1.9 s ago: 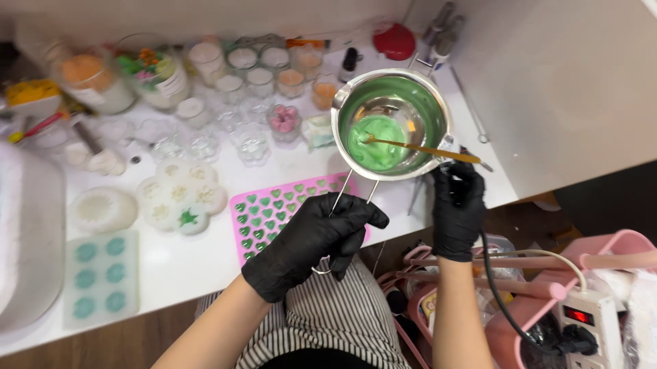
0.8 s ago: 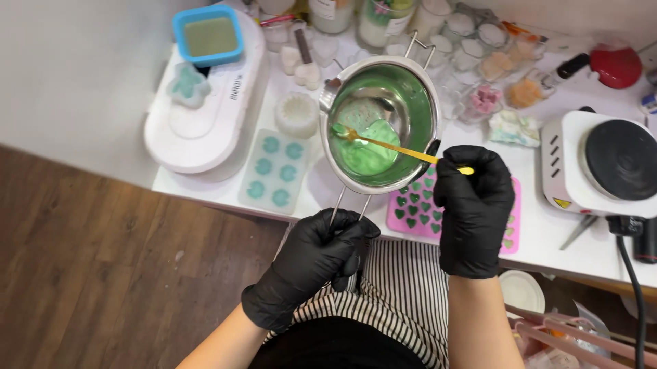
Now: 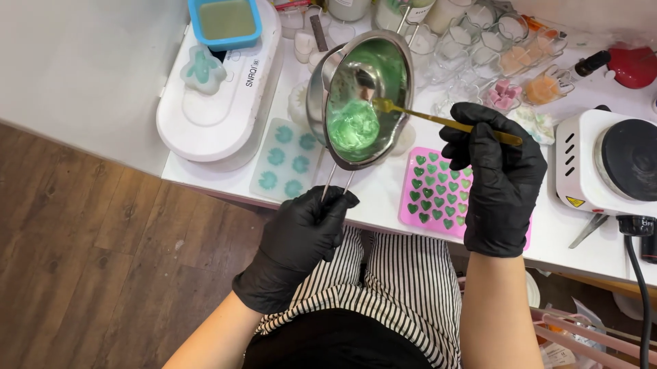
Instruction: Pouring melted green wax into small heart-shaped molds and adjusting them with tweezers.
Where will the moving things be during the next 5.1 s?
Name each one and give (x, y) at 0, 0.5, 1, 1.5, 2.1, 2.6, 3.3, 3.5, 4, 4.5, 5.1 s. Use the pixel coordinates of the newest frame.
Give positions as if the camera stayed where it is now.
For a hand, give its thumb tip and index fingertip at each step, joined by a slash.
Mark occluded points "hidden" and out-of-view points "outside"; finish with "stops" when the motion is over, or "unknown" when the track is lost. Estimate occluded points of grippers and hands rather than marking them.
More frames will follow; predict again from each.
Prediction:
stainless steel melting pot: (363, 99) (356, 99) (350, 102) (344, 102) (348, 102) (350, 100) stops
long gold stirring spoon: (448, 122) (441, 122) (431, 125) (423, 129) (421, 130) (419, 130) (422, 128) (421, 128) (420, 129) (421, 130) (426, 128)
left hand: (348, 203)/(355, 206) (337, 201)/(344, 195) (332, 198)/(332, 200) (328, 195)/(325, 208) (324, 202)/(320, 200) (326, 200)/(320, 199) (327, 200)/(322, 194) (327, 199)/(321, 194) (326, 199)/(324, 194) (327, 197)/(322, 193) (327, 193)/(323, 190)
right hand: (480, 128)/(467, 111) (473, 130)/(466, 114) (465, 133)/(456, 117) (455, 137)/(445, 121) (456, 137)/(446, 121) (455, 138)/(444, 122) (455, 138)/(447, 121) (455, 138)/(447, 121) (453, 139)/(444, 122) (453, 139)/(444, 123) (459, 139)/(450, 121)

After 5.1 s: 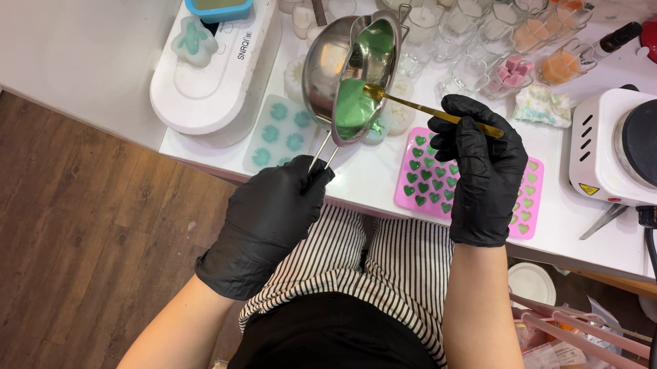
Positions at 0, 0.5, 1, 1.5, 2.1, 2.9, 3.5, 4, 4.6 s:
stainless steel melting pot: (352, 77) (352, 72) (348, 65) (355, 65) (359, 67) (376, 57) (394, 56) (399, 49) (407, 47)
long gold stirring spoon: (433, 112) (437, 110) (428, 111) (444, 110) (445, 112) (458, 112) (469, 118) (475, 117) (477, 114)
left hand: (327, 177)/(325, 176) (329, 174)/(325, 174) (319, 170)/(330, 172) (326, 172)/(331, 177) (326, 174)/(334, 178) (343, 165)/(344, 165) (350, 154)/(338, 149) (349, 149)/(340, 142) (351, 151)/(342, 143)
right hand: (468, 122)/(460, 104) (471, 120)/(461, 100) (461, 125)/(454, 105) (481, 124)/(472, 106) (482, 126)/(471, 108) (493, 129)/(486, 110) (508, 137)/(499, 118) (513, 136)/(504, 116) (514, 134)/(508, 114)

